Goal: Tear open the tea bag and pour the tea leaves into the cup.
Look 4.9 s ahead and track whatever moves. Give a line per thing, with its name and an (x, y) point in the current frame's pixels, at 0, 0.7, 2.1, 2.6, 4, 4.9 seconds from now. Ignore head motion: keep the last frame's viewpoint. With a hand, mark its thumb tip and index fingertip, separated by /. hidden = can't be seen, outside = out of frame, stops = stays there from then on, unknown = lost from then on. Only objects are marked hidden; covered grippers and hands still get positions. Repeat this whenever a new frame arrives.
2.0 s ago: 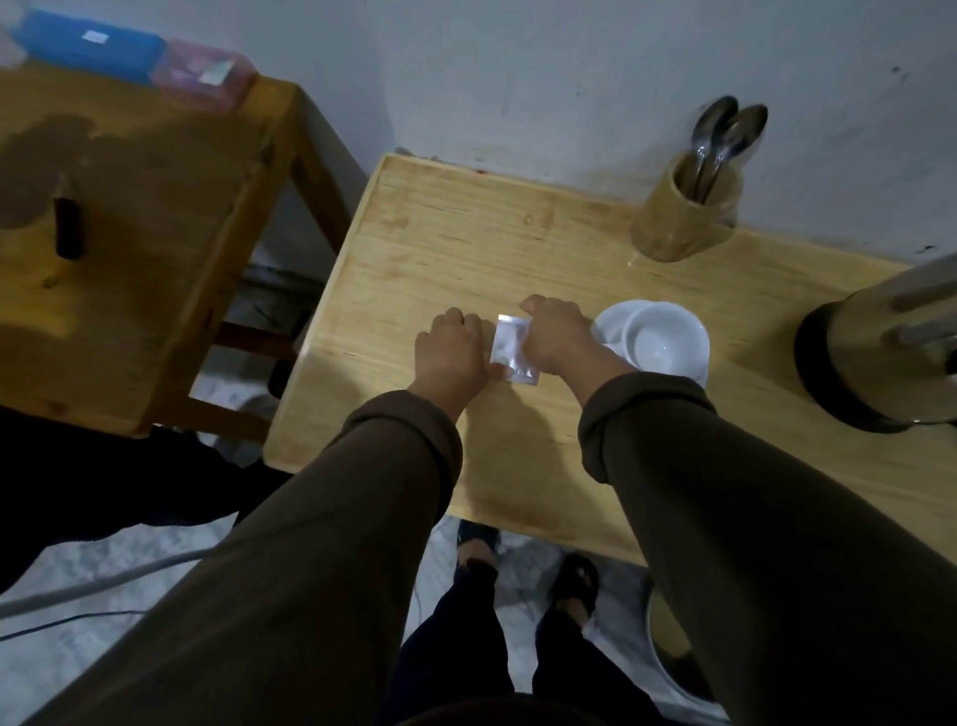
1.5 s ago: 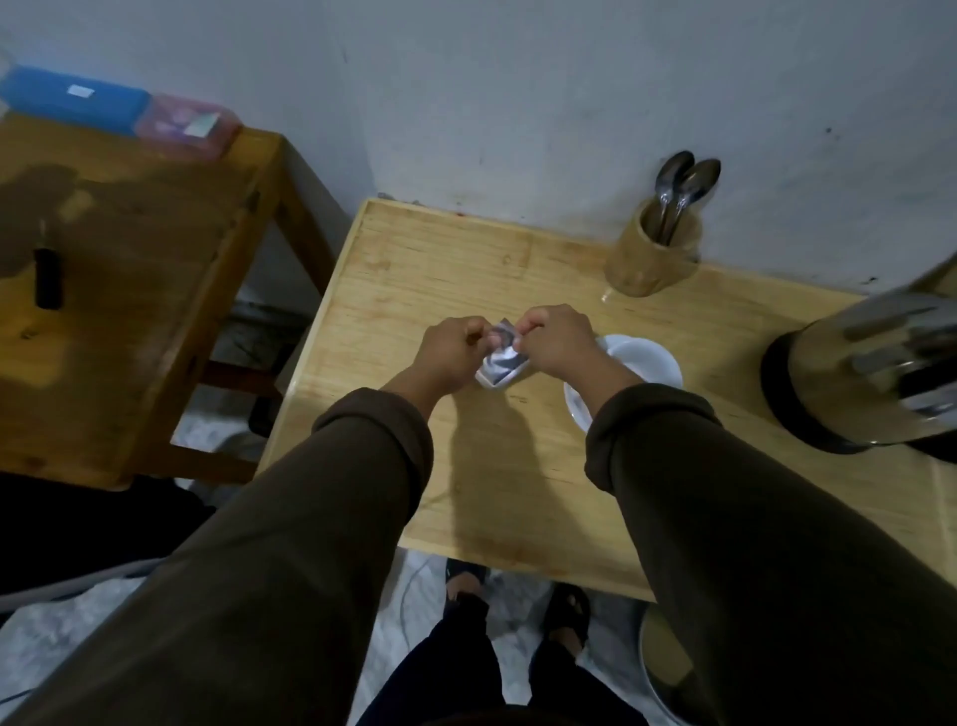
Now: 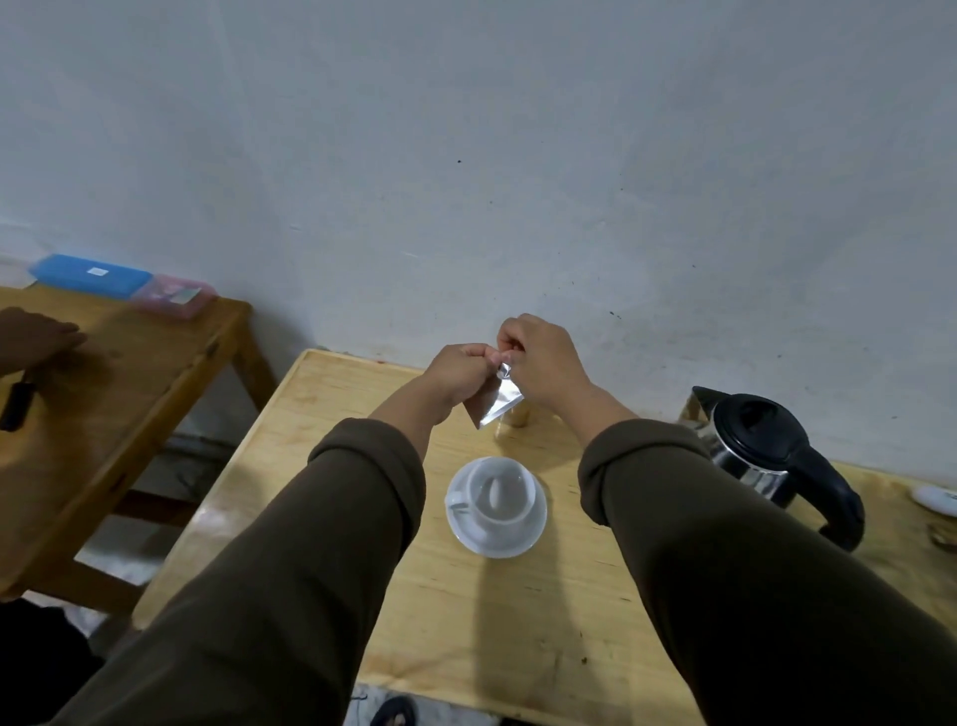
silver foil tea sachet: (495, 397) (493, 388) (470, 425) (491, 479) (504, 467) (508, 473)
left hand: (493, 359)/(500, 373) (494, 356)/(502, 376) (472, 392)/(475, 408) (484, 467)/(481, 459) (482, 463)/(485, 464) (497, 472)/(497, 468)
right hand: (510, 357)/(509, 357) (495, 347)/(493, 349) (497, 397)/(501, 403) (529, 474)/(503, 482) (523, 472)/(528, 479) (521, 473)/(526, 478)

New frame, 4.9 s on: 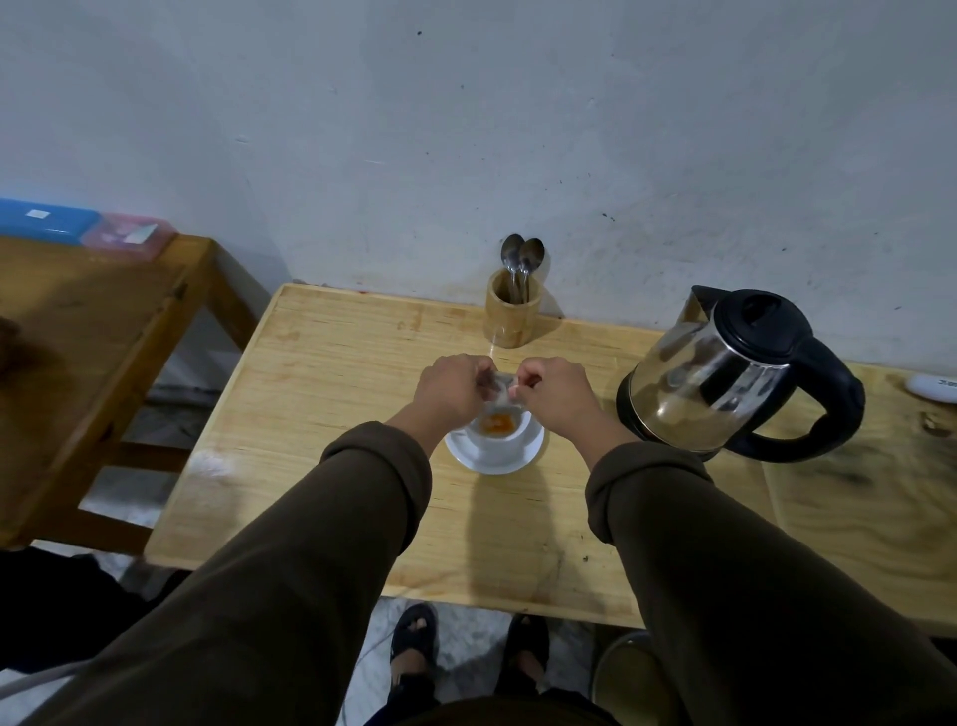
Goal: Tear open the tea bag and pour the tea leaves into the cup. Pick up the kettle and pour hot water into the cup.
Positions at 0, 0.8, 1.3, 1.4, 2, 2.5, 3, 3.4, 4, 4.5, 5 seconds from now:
silver foil tea sachet: (501, 391) (502, 390) (497, 390) (497, 389) (499, 381) (494, 375) (477, 351) (391, 360) (393, 431) stops
left hand: (490, 392)/(490, 388) (482, 387)/(494, 384) (474, 384)/(485, 374) (470, 381)/(484, 374) (483, 386)/(489, 377) (477, 370)/(478, 370) (461, 345)/(459, 353) (387, 378)/(391, 385) (367, 443)/(371, 452) (371, 445)/(368, 450) (415, 403)/(418, 398)
right hand: (515, 391)/(520, 394) (519, 387)/(518, 397) (505, 392)/(510, 395) (508, 391)/(511, 397) (511, 387)/(516, 393) (510, 379)/(528, 391) (482, 352)/(495, 319) (407, 380)/(415, 383) unknown

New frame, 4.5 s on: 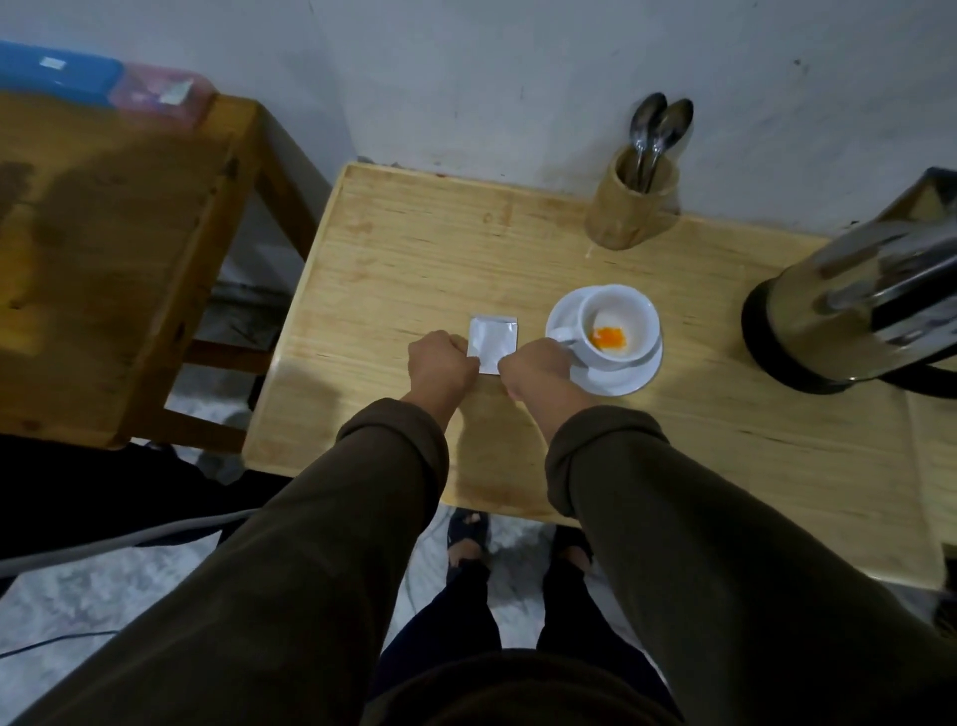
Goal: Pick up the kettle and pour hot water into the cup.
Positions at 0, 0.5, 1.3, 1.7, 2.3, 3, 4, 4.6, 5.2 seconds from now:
steel electric kettle with black handle: (867, 299) (867, 299) (867, 299) (881, 286) (878, 282) (792, 291) (774, 306) stops
left hand: (466, 358)/(462, 364) (525, 313)/(522, 308) (683, 407)/(655, 384) (658, 416)/(637, 371) (646, 418)/(629, 373) (621, 422)/(600, 376) (624, 381)/(552, 330) (627, 365)/(554, 330) (633, 366)/(560, 331)
right hand: (512, 373)/(513, 378) (580, 299)/(570, 314) outside outside outside outside/(950, 207) (903, 231)/(880, 209) (898, 224)/(875, 196) (907, 224)/(881, 199)

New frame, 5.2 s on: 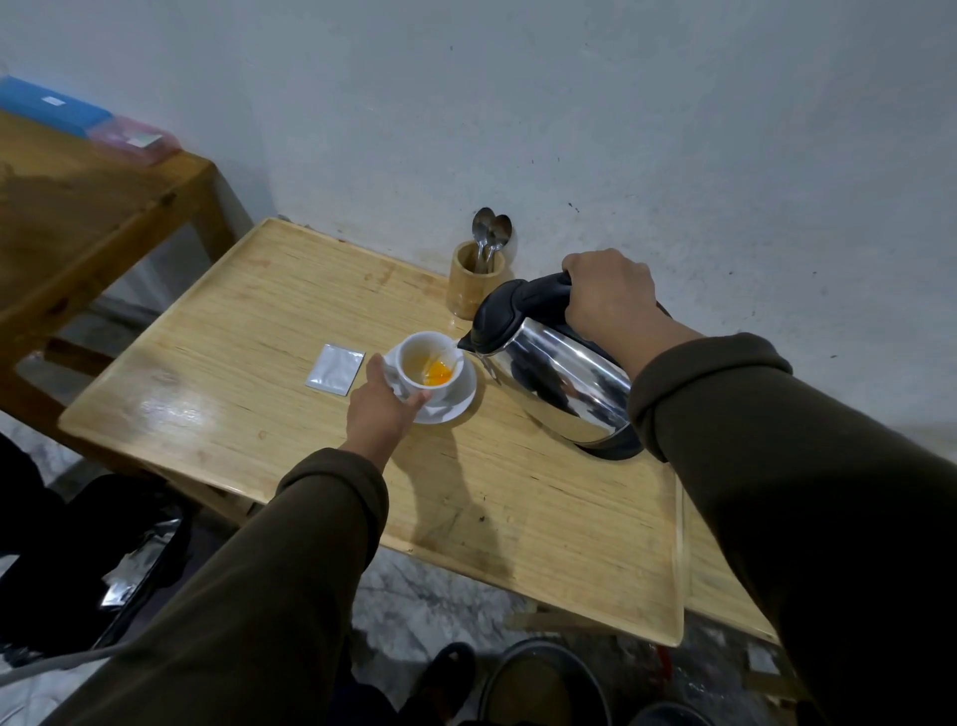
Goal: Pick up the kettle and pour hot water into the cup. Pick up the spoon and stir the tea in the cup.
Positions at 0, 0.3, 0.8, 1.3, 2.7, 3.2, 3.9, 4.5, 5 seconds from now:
steel electric kettle with black handle: (552, 364) (555, 363) (556, 364) (551, 361) (554, 362) (575, 357) (641, 364) (634, 368) (633, 369)
left hand: (429, 390)/(380, 355) (429, 390)/(379, 355) (430, 390)/(380, 355) (430, 390)/(381, 356) (429, 391)/(381, 357) (435, 391)/(368, 360) (442, 429)/(418, 415) (445, 433)/(420, 425) (442, 430)/(427, 429)
right hand: (581, 294)/(573, 278) (585, 294)/(575, 277) (587, 292)/(577, 278) (583, 293)/(574, 277) (590, 292)/(577, 279) (651, 313)/(641, 303) (721, 394)/(735, 376) (704, 407)/(716, 386) (702, 410)/(723, 393)

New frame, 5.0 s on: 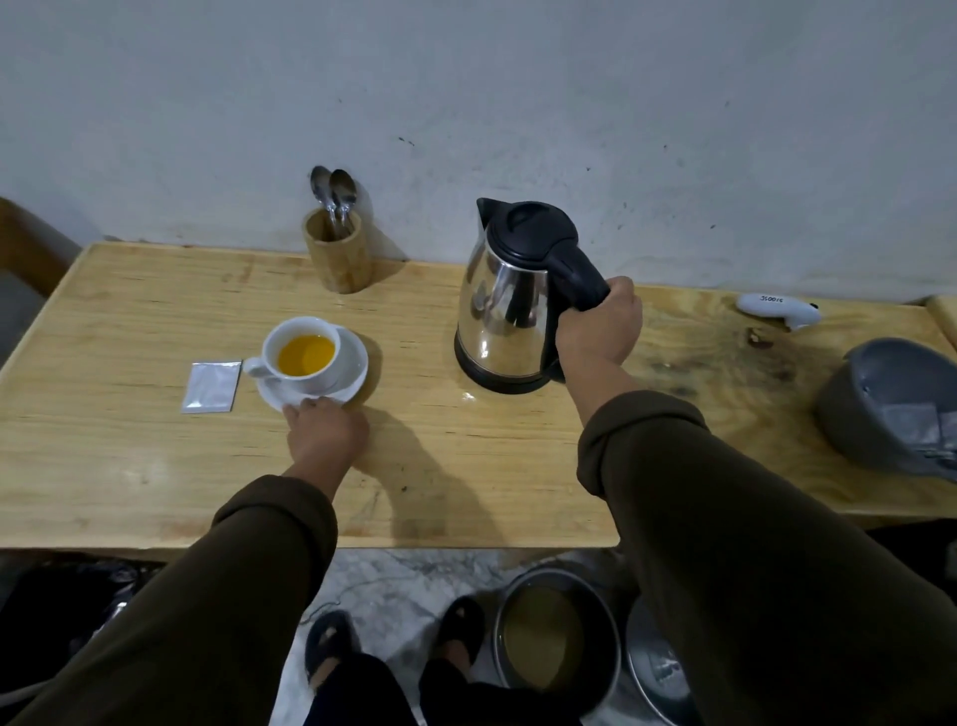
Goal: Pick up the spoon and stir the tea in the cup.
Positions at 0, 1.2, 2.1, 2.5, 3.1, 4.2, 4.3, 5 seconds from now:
steel electric kettle with black handle: (519, 295) (441, 280) stops
metal spoon: (344, 210) (344, 210) (344, 210) (329, 209) (333, 209) (291, 334) (293, 347) (291, 338)
left hand: (341, 415)/(330, 418) (298, 403)/(269, 352) (260, 374)/(274, 354) (260, 374)/(272, 354) (264, 369)/(276, 357) (243, 368)/(260, 351) (244, 360)/(259, 347) (247, 359)/(265, 350)
right hand: (575, 318)/(592, 294) (344, 276)/(353, 248) (333, 228)/(354, 224) (338, 218)/(361, 219) (336, 218)/(359, 220) (333, 335)/(313, 350) (329, 346)/(310, 355) (303, 300)/(309, 313)

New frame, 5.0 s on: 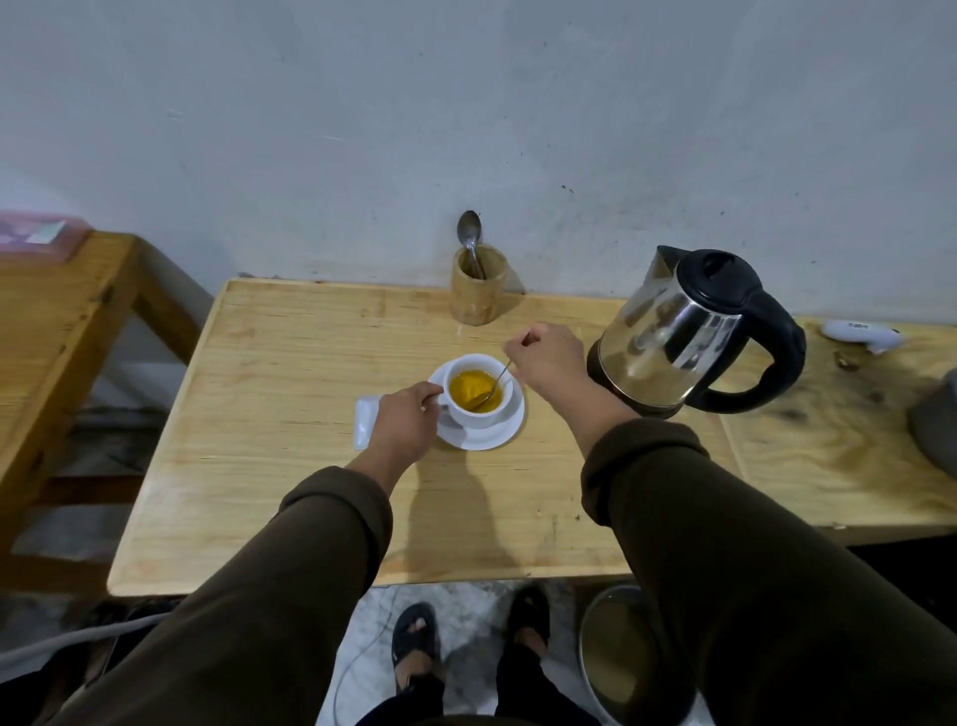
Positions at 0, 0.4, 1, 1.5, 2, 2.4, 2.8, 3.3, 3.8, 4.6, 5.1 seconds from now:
metal spoon: (498, 379) (493, 374) (480, 376) (485, 364) (491, 365) (485, 376) (477, 363) (483, 361) (490, 364) (475, 367) (485, 361)
right hand: (509, 343)/(509, 354) (511, 341)/(498, 346) (484, 345)/(479, 357) (482, 346)/(472, 352) (494, 342)/(485, 349) (488, 348)/(478, 361) (483, 345)/(473, 350) (486, 346)/(476, 350) (492, 342)/(481, 349) (481, 352)/(470, 357) (487, 344)/(478, 347)

